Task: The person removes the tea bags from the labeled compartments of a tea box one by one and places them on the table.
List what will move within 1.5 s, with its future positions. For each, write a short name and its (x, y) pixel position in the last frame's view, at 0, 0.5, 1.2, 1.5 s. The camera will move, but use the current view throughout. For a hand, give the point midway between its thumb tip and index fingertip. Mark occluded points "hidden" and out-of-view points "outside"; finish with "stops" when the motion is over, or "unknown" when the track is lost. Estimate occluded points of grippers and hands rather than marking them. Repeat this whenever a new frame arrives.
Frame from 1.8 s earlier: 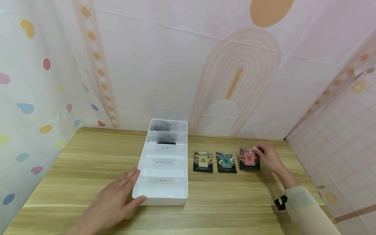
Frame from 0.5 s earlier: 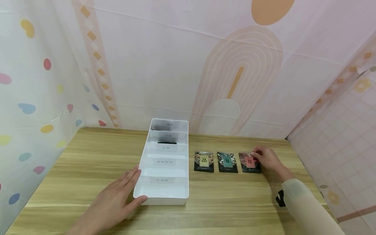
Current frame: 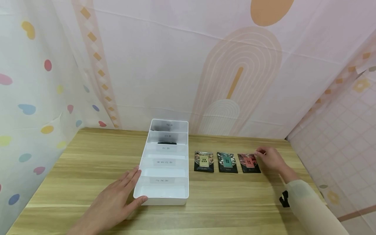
right hand: (245, 153) (243, 145) (225, 136) (216, 134)

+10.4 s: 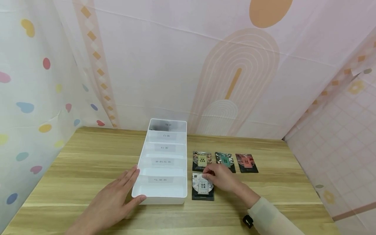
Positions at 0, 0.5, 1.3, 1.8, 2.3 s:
right hand: (194, 175) (194, 176) (196, 166) (192, 153) unknown

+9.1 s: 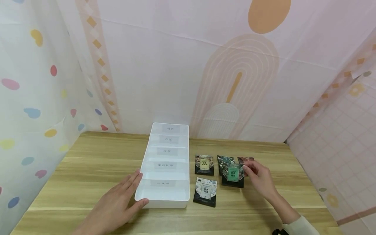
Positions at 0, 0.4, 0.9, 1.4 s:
green tea bag packet: (233, 175) (235, 181) (234, 189) hidden
right hand: (233, 166) (235, 171) (232, 177) unknown

